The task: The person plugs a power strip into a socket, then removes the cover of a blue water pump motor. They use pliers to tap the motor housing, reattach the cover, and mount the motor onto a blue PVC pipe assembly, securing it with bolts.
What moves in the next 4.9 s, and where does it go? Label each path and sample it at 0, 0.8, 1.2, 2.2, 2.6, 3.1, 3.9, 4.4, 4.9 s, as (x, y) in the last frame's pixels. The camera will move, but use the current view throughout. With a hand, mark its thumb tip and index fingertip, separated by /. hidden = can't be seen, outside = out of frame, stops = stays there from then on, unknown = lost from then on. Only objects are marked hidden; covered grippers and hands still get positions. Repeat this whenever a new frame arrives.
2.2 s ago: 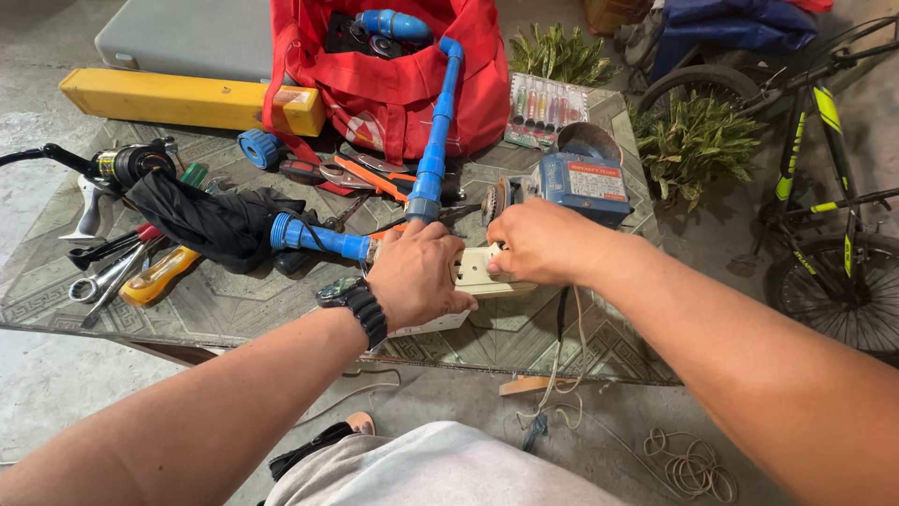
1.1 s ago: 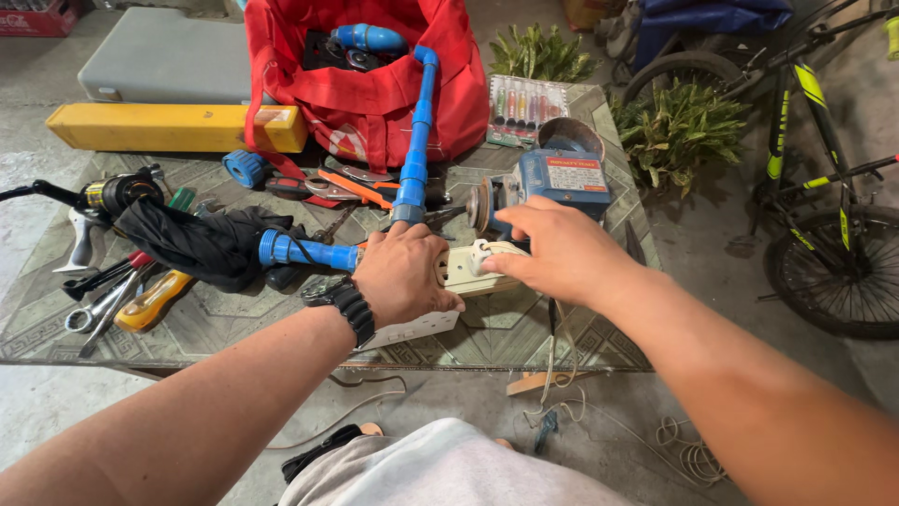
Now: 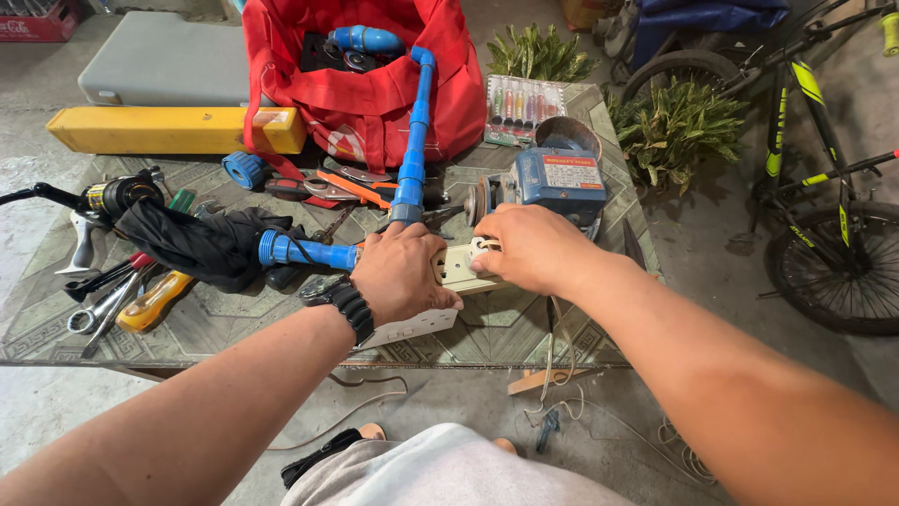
white plug with cord: (482, 252) (480, 250) (480, 249) (482, 251) (480, 244) (533, 219) (494, 245) (480, 249) (477, 254)
right hand: (476, 267)/(480, 243) (474, 269)/(480, 247) (474, 268)/(482, 249) (476, 271)/(486, 251) (473, 265)/(479, 240) (524, 233)/(535, 212) (498, 257)/(497, 234) (482, 265)/(482, 244) (478, 271)/(482, 258)

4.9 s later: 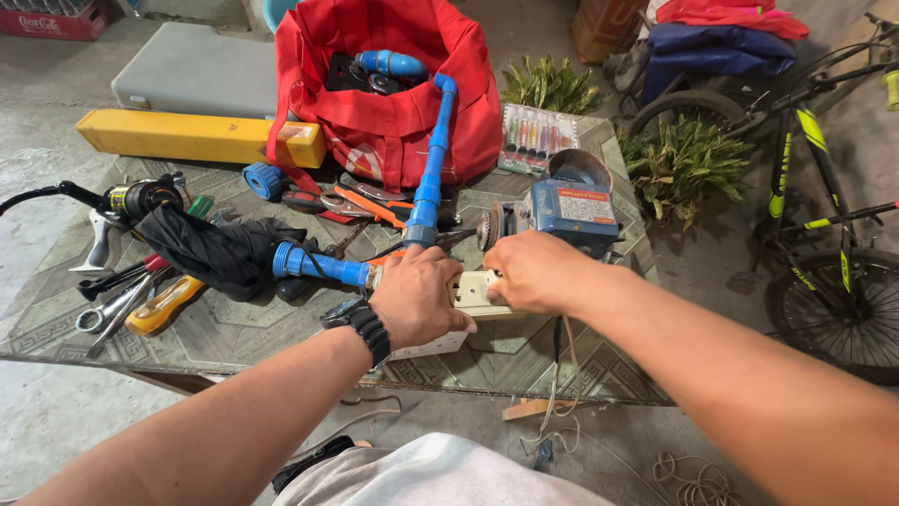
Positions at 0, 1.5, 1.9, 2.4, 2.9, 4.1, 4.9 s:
right hand: (493, 297)/(497, 284) (509, 284)/(508, 264) (498, 292)/(499, 274) (489, 297)/(497, 284) (491, 300)/(493, 277) (635, 219)/(659, 234) (629, 249)/(656, 244)

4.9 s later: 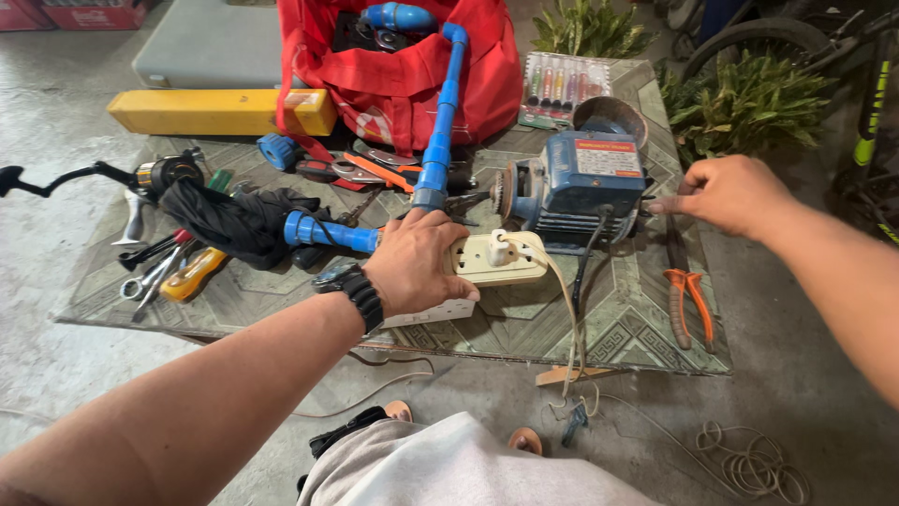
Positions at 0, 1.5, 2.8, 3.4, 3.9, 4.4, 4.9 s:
white plug with cord: (500, 250) (532, 145) (537, 245) (536, 249) (571, 209) (480, 243) (466, 248)
left hand: (475, 299)/(464, 235) (474, 297)/(463, 235) (499, 294)/(467, 262) (498, 295)/(470, 258) (497, 298)/(469, 249) (467, 297)/(448, 235) (464, 296)/(447, 244)
right hand: (661, 205)/(695, 198) (538, 170)/(539, 150) (541, 257)/(542, 241) (536, 261)/(544, 251) (570, 220)/(567, 189) (482, 256)/(478, 237) (470, 261)/(476, 244)

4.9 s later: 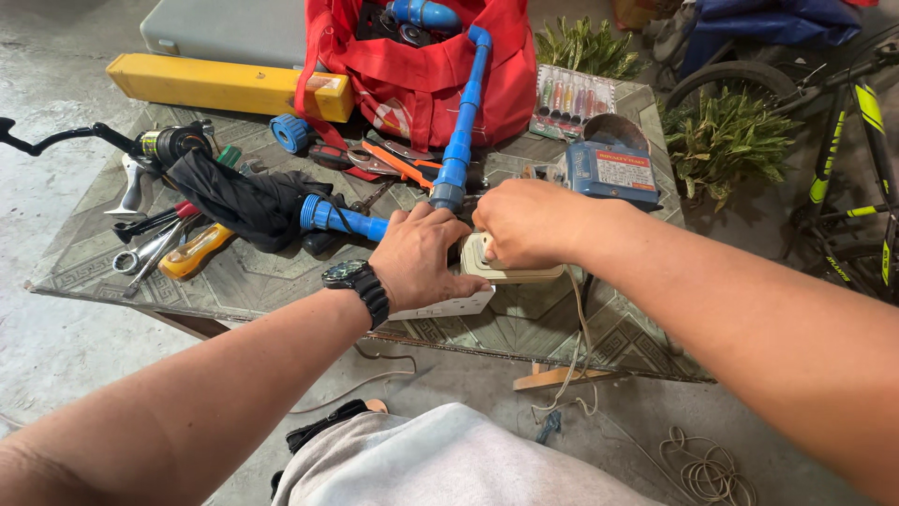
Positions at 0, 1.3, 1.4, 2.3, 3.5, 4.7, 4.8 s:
right hand: (491, 259)/(496, 243) (695, 284)/(690, 219) (692, 281)/(670, 219) (683, 243)/(682, 171) (616, 300)/(622, 316) (490, 263)/(492, 237) (490, 265)/(493, 238)

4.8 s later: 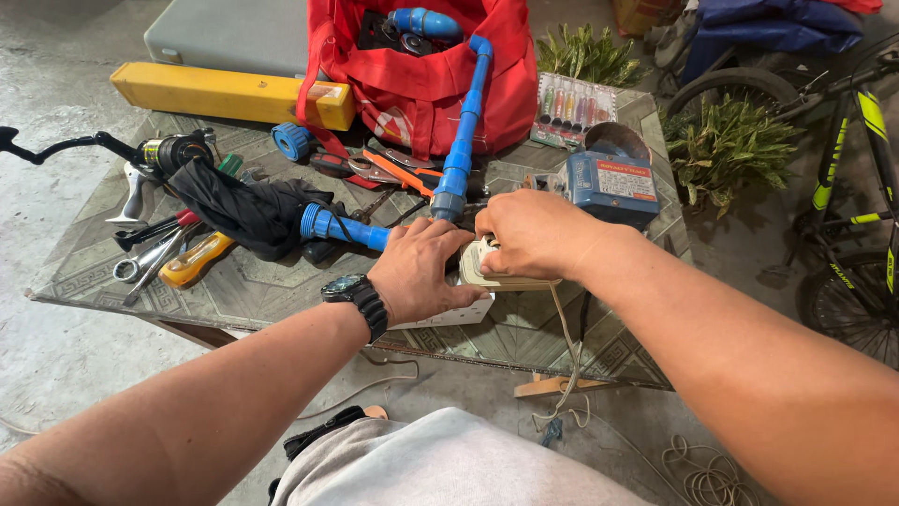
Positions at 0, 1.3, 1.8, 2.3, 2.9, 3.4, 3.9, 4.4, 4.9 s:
white plug with cord: (486, 249) (486, 253) (485, 254) (606, 196) (777, 300) (694, 299) (730, 287) (802, 379) (778, 436)
cream power strip: (503, 268) (506, 272) (505, 270) (512, 264) (515, 262) (540, 268) stops
left hand: (479, 299)/(471, 238) (482, 303)/(470, 242) (482, 303)/(471, 241) (483, 298)/(470, 238) (484, 300)/(472, 230) (545, 405)/(522, 402) (547, 413)/(514, 430) (600, 398)/(582, 386) (579, 375)/(563, 369)
right hand: (489, 272)/(492, 245) (487, 274)/(493, 247) (487, 273)/(497, 253) (605, 216)/(617, 185) (762, 320)/(758, 302) (677, 304)/(680, 302) (713, 298)/(706, 286) (782, 390)/(780, 383) (772, 434)/(774, 438)

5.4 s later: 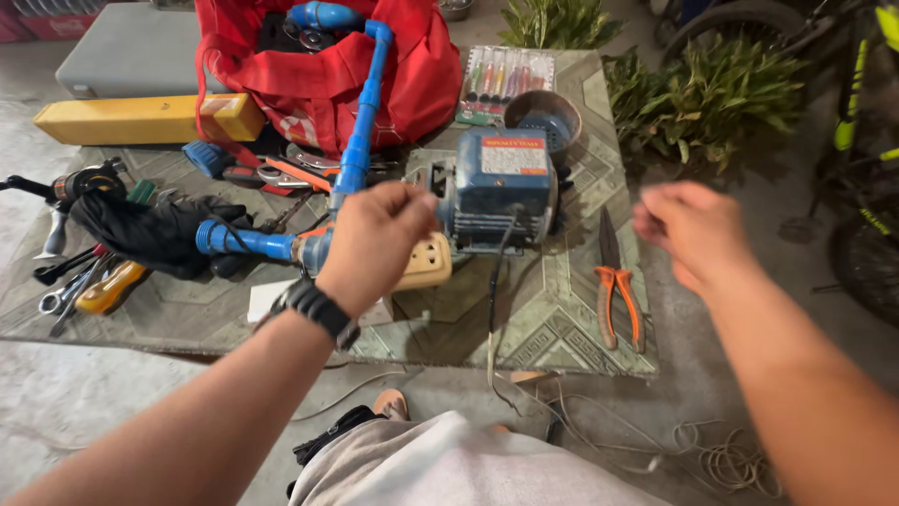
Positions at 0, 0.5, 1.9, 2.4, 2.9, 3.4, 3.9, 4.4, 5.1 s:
cream power strip: (420, 261) (420, 261) (438, 246) (243, 152) (144, 115) (164, 152) (149, 141) stops
white double socket box: (281, 302) (281, 302) hidden (207, 276) (117, 218) (136, 238) (121, 229) stops
blue water pump motor: (497, 188) (497, 188) (497, 188) (497, 188) (497, 188) (497, 188) (497, 188) (524, 178) (532, 180)
left hand: (429, 201)/(434, 208) (364, 139)/(367, 136) (423, 299)/(415, 233) (264, 221)/(207, 197) (155, 142)/(118, 156) (175, 151)/(175, 148) (390, 126)/(394, 149) (469, 136)/(465, 163) (502, 131)/(460, 144)
right hand: (652, 199)/(647, 199) (633, 143)/(640, 131) (621, 126)/(620, 119) (636, 88)/(635, 81) (642, 111)/(645, 101) (638, 170)/(640, 166) (634, 159)/(619, 187) (591, 154)/(559, 179) (587, 147)/(559, 172)

